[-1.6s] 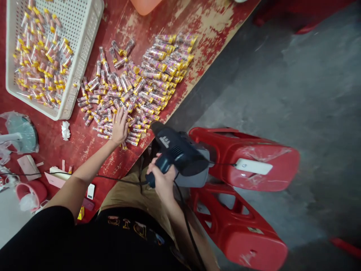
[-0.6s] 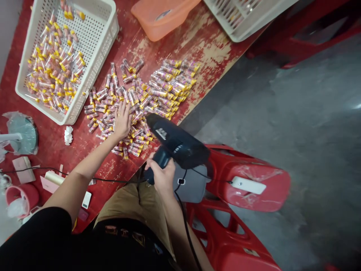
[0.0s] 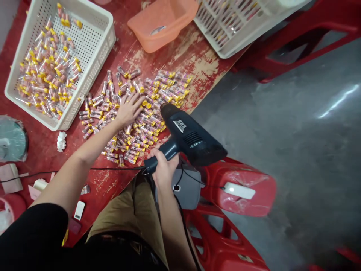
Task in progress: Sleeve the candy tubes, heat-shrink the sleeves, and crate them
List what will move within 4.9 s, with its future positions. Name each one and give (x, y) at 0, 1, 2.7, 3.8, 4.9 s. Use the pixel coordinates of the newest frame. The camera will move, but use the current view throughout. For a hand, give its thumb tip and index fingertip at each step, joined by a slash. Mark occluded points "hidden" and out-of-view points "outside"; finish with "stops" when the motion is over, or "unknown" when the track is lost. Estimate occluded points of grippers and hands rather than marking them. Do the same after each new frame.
black heat gun: (187, 139) (158, 120) hidden (187, 134) (168, 102)
left hand: (144, 109)/(145, 97) (115, 123)/(114, 111) (119, 117)/(117, 105) (135, 95)/(141, 88) (120, 121)/(123, 111)
right hand: (153, 150)/(164, 145) (134, 144)/(142, 137) unknown

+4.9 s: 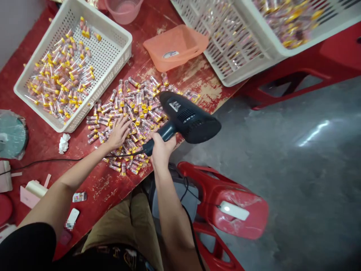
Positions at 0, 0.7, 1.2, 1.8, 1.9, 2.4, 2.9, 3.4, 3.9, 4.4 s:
black heat gun: (185, 120) (176, 99) (182, 118) (191, 127) (189, 124) (171, 147) (154, 92) (119, 88) (151, 81) (154, 87)
left hand: (130, 130)/(133, 121) (110, 134)/(113, 125) (102, 141)/(105, 128) (98, 157)/(101, 147) (100, 157)/(103, 147) (115, 149)/(120, 142) (102, 149)/(105, 141) (88, 154)/(90, 145) (114, 108)/(120, 103) (127, 92)/(132, 87)
right hand: (153, 132)/(163, 128) (149, 116)/(158, 112) (152, 132)/(163, 128) (156, 138)/(169, 135) (154, 138)/(166, 134) (142, 158)/(152, 153) (137, 115)/(144, 110) (118, 107)/(125, 101) (129, 101)/(140, 99) (134, 106)/(144, 102)

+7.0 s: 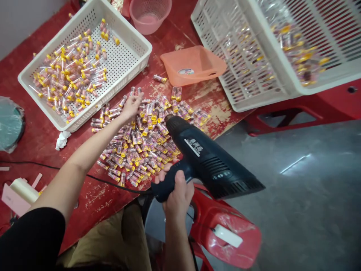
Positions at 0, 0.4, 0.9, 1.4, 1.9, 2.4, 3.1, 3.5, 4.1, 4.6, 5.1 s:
black heat gun: (203, 160) (210, 210) (191, 222) (229, 189) (235, 193) (229, 182) (235, 168) (233, 171) (227, 183) (210, 211) (209, 211)
left hand: (146, 93)/(143, 101) (152, 134)/(156, 125) (143, 176)/(146, 158) (168, 151)/(171, 135) (203, 147)/(209, 137) (185, 144)/(190, 132) (184, 137)/(187, 126) (180, 134)/(182, 122) (175, 130)/(179, 118) (179, 143)/(183, 130) (194, 136)/(194, 132)
right hand: (177, 170)/(170, 171) (187, 210)/(182, 203) (176, 230)/(169, 224) (208, 187)/(197, 183) (210, 185)/(203, 181) (208, 180)/(199, 176) (210, 160)/(203, 158) (209, 165)/(201, 164) (208, 183)/(197, 179) (192, 212)/(185, 203) (193, 212)/(186, 203)

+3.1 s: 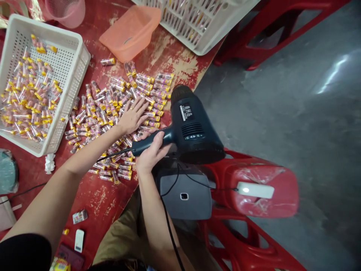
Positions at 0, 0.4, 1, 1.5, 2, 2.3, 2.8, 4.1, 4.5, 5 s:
black heat gun: (189, 129) (185, 134) (186, 148) (186, 183) (188, 183) (186, 181) (183, 181) (187, 187) (187, 184) (192, 187)
yellow-capped candy tube: hidden hidden hidden hidden (151, 108) (149, 121) hidden hidden hidden hidden
yellow-capped candy tube: hidden hidden hidden hidden hidden hidden hidden (143, 129) (144, 138) (145, 137)
left hand: (148, 116)/(149, 103) (143, 115)/(144, 101) (137, 113)/(138, 100) (146, 124)/(146, 109) (155, 112)/(157, 106) (148, 123)/(158, 110) (122, 126)/(121, 114) (148, 137)/(149, 131) (146, 142)/(148, 132) (143, 135)/(152, 129)
right hand: (161, 131)/(161, 132) (160, 138)/(159, 139) (166, 156)/(161, 156) (166, 192)/(164, 184) (168, 191)/(166, 183) (169, 192)/(165, 183) (166, 191)/(162, 183) (173, 197)/(168, 188) (171, 195)/(166, 186) (173, 199)/(168, 189)

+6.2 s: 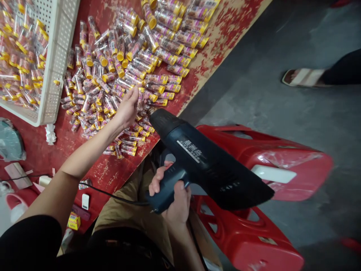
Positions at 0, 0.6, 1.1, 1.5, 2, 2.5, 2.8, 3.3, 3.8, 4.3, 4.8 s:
black heat gun: (200, 163) (198, 163) (194, 161) (194, 160) (210, 146) (202, 157) (201, 155) (197, 159) (229, 151) (221, 70) (189, 46)
yellow-capped candy tube: (140, 99) (125, 98) (129, 98) (129, 98) (129, 98) (129, 98) hidden hidden hidden hidden hidden
left hand: (138, 85)/(148, 85) (127, 82)/(138, 79) unknown
right hand: (177, 178)/(166, 166) (178, 178)/(168, 165) (173, 176)/(166, 165) (173, 175)/(168, 165) (181, 162)/(173, 150) (177, 167)/(172, 159) (178, 167)/(173, 158) (179, 167)/(173, 160) (189, 159)/(184, 147) (172, 95)/(165, 101) (152, 69)/(154, 81)

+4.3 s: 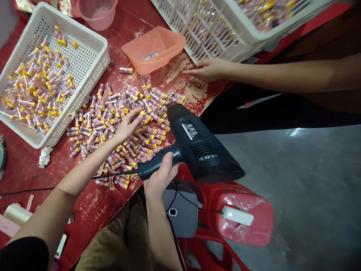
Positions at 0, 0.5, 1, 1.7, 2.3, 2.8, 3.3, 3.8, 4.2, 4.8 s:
black heat gun: (195, 146) (178, 128) (186, 157) (166, 217) (151, 220) (195, 188) (197, 160) (194, 155) (193, 157) (164, 121)
left hand: (143, 117)/(146, 110) (137, 111)/(141, 105) (141, 109)/(145, 105) (110, 181)/(110, 167) (111, 196)/(102, 171) (113, 178)/(106, 157) (120, 150)/(120, 136) (131, 143)/(134, 131) (123, 144)/(125, 134) (109, 148)/(111, 139)
right hand: (169, 152)/(163, 152) (157, 133)/(156, 138) (164, 163)/(157, 162) (151, 233)/(149, 224) (136, 238)/(135, 229) (171, 189)/(171, 183) (173, 159)/(167, 159) (173, 151)/(167, 152) (170, 155)/(165, 156) (150, 130)/(149, 133)

